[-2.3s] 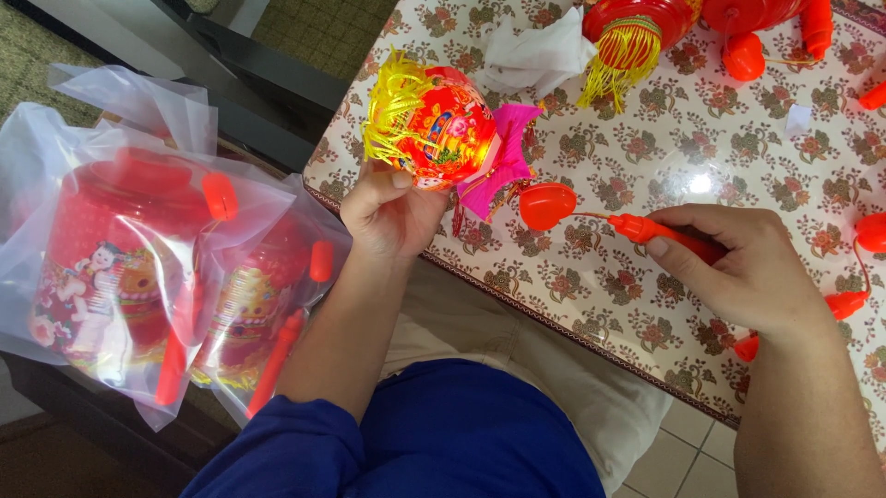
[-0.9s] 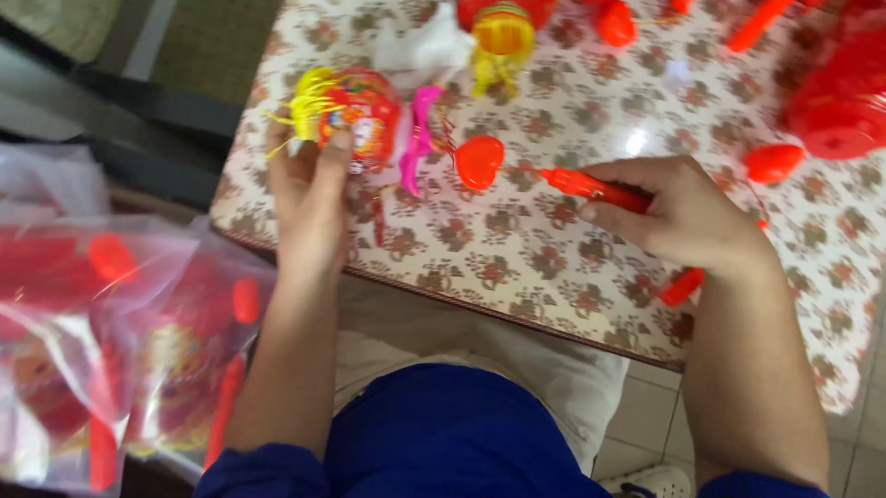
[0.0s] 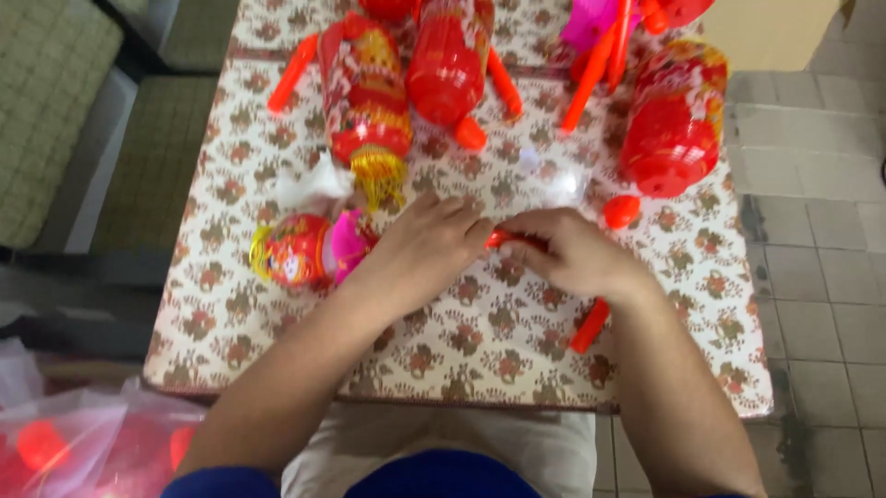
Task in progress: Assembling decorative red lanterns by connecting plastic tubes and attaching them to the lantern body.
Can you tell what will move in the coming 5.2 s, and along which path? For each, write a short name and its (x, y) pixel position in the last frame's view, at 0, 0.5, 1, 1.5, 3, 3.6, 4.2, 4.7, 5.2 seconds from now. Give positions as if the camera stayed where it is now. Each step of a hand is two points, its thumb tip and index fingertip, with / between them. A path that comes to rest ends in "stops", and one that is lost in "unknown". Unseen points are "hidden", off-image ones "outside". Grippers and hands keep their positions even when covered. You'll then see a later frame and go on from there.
orange-red plastic handle tube: (521, 242) (497, 241) (499, 255) (502, 266) (504, 256) (503, 262) (507, 258) stops
left hand: (474, 244)/(474, 239) (459, 252)/(458, 238) (456, 271)/(454, 257) (462, 276)/(458, 268) (475, 266)/(467, 251) (478, 272)/(472, 254) (474, 273)/(472, 256) stops
right hand: (494, 256)/(487, 243) (475, 264)/(469, 242) (481, 262)/(472, 255) (485, 277)/(481, 274) (483, 273)/(483, 253) (489, 258)/(484, 266) (486, 269)/(484, 253) (486, 269)/(484, 247) (495, 265)/(486, 248)

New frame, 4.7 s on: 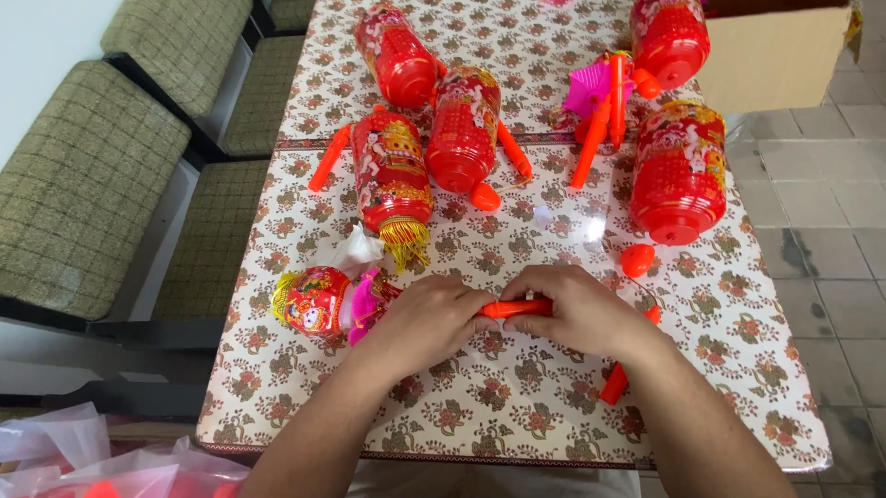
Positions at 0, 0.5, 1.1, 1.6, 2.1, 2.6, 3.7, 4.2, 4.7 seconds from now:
orange-red plastic handle tube: (521, 308) (522, 306) (555, 278) (553, 281) (605, 227) (545, 269) (530, 266) (530, 266) (546, 267)
blue AA battery: hidden hidden hidden (491, 312) (483, 301) hidden hidden hidden (511, 340)
blue AA battery: hidden hidden hidden hidden (527, 288) (529, 327) (538, 293) (535, 298) (531, 301)
left hand: (494, 324)/(494, 307) (491, 321)/(494, 306) (490, 307)/(500, 243) (485, 289)/(516, 280) (514, 305)/(511, 286) (521, 328)/(526, 318) (521, 350)/(518, 333) (523, 355)/(516, 325) (457, 288)/(460, 265)
right hand: (504, 323)/(502, 302) (513, 318)/(503, 302) (538, 281)/(527, 268) (548, 300)/(545, 257) (602, 229)/(635, 177) (549, 280)/(542, 262) (539, 306)/(526, 292) (535, 311)/(522, 284) (555, 292)/(545, 261)

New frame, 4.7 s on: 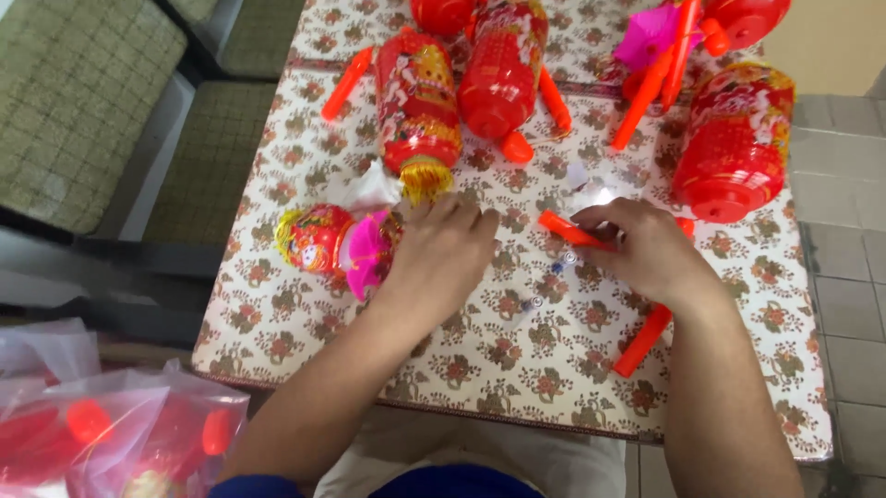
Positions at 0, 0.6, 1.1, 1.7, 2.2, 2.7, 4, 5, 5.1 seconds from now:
orange-red plastic handle tube: (577, 232) (555, 240) (544, 239) (549, 245) (551, 247) (556, 250) (553, 257) (543, 259) (544, 260)
left hand: (481, 243)/(488, 219) (494, 251)/(505, 226) (495, 254)/(505, 234) (496, 255)/(509, 237) (504, 266)/(518, 232) (494, 267)/(506, 249) (500, 275)/(510, 259) stops
right hand: (584, 260)/(578, 226) (559, 256)/(542, 233) (556, 246)/(542, 226) (554, 254)/(551, 239) (568, 246)/(561, 228) (557, 256)/(560, 243) (549, 271)/(553, 256) (547, 263)/(542, 251) (539, 270)/(540, 247)

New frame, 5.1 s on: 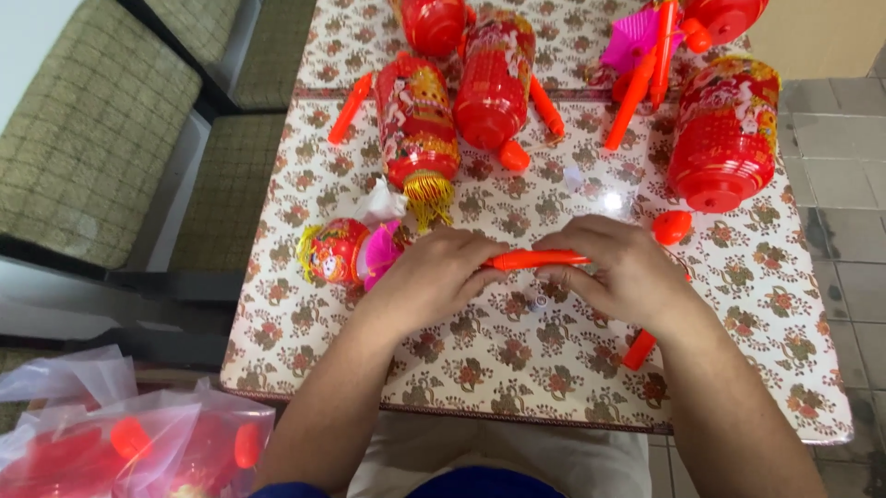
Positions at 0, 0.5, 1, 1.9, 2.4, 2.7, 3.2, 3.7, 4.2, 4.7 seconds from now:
orange-red plastic handle tube: (540, 259) (531, 266) (522, 274) (478, 287) (527, 213) (528, 203) (549, 228) (537, 230) (563, 209) (562, 215)
white tissue: (379, 203) (379, 203) (379, 203) (358, 203) (560, 202) (518, 202) (543, 186) (544, 184) (513, 207) (530, 193)
left hand: (504, 278)/(511, 264) (502, 284)/(508, 266) (502, 290)/(503, 277) (454, 299)/(457, 272) (486, 250)/(481, 222) (488, 247)/(481, 227) (502, 266)/(501, 244) (497, 262)/(495, 247) (495, 261)/(499, 235) (488, 262)/(496, 243)
right hand: (535, 268)/(534, 246) (524, 276)/(522, 257) (519, 285)/(517, 262) (373, 192)/(383, 198) (565, 210)/(560, 192) (539, 254)/(520, 194) (562, 204)/(544, 199) (564, 200)/(542, 200) (526, 222)/(514, 238) (550, 210)/(539, 226)

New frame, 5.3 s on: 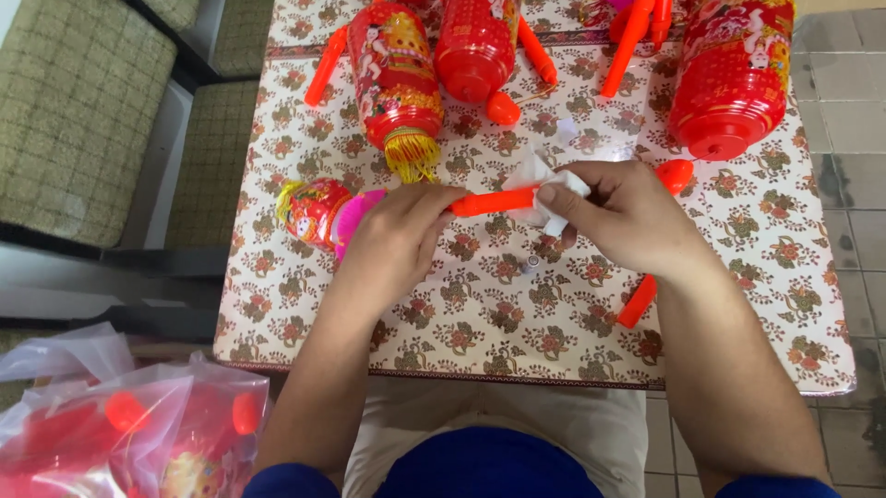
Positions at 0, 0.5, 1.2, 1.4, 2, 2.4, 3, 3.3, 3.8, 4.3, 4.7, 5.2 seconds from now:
small round red lantern with pink top and yellow tassel: (321, 213) (321, 213) (321, 213) (321, 213) (321, 213) (321, 213) (321, 213) (321, 213) (327, 239) (289, 221) (347, 226) (376, 238)
orange-red plastic handle tube: (504, 201) (407, 297) (307, 394) (343, 413) (363, 424) (420, 411) (456, 383) stops
white tissue: (545, 192) (480, 276) (469, 324) (408, 319) (399, 315) (356, 300) (367, 284) (369, 275) (348, 275) (380, 226) (330, 237) (391, 287)
left hand: (448, 211)/(468, 193) (424, 273)/(441, 274) (355, 316)/(369, 329) (391, 331)/(419, 334) (419, 336)/(441, 361) (458, 336)/(465, 360) (423, 321)/(436, 316) (297, 298)/(257, 292) (303, 237)/(272, 234) (295, 263)/(179, 225) (357, 263)/(242, 234) (374, 295)/(319, 230)
right hand: (547, 192)/(541, 204) (488, 273)/(489, 270) (496, 322)/(499, 303) (429, 314)/(427, 297) (403, 313)/(414, 293) (383, 298)/(375, 270) (380, 276)/(368, 264) (367, 289)/(371, 261) (374, 285)/(362, 260) (376, 265)/(386, 211) (299, 278)/(349, 194) (339, 328)/(362, 211)

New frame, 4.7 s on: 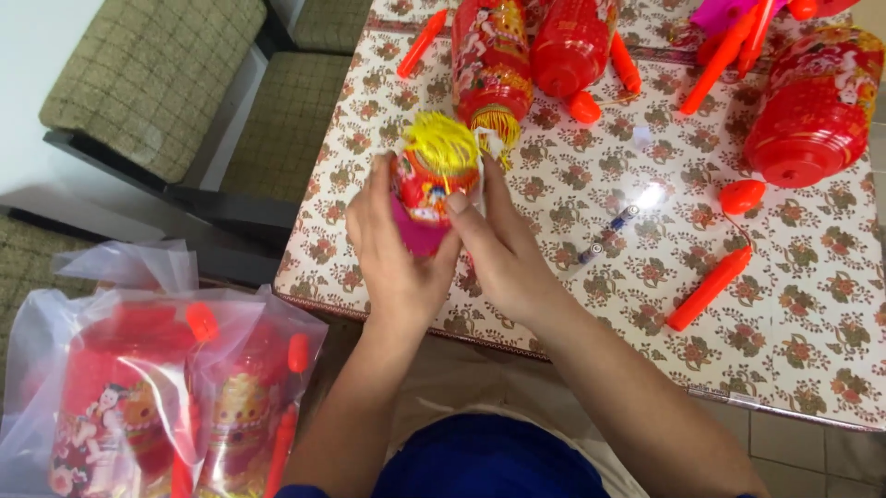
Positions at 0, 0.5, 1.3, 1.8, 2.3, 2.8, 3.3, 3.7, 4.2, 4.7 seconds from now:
small round red lantern with pink top and yellow tassel: (436, 183) (485, 198) (514, 192) (505, 199) (536, 204) (550, 210) (552, 227) (560, 236) (554, 238) (552, 236)
white tissue: (485, 155) (513, 217) (537, 191) (542, 229) (542, 229) (542, 229) hidden hidden hidden hidden
left hand: (451, 212)/(374, 156) (466, 240)/(432, 170) (460, 231)/(445, 168) (478, 241)/(427, 170) (489, 251)/(433, 179) (494, 257)/(444, 183) (497, 273)/(466, 190) (493, 291)/(494, 227) (495, 293)/(503, 236) (485, 294)/(494, 245)
right hand: (442, 191)/(468, 141) (451, 251)/(470, 162) (495, 221)/(507, 147) (506, 228)/(523, 184) (510, 240)/(524, 194) (507, 255)/(521, 200) (512, 282)/(534, 216) (508, 295)/(531, 235) (507, 295)/(528, 235) (503, 295)/(520, 240)

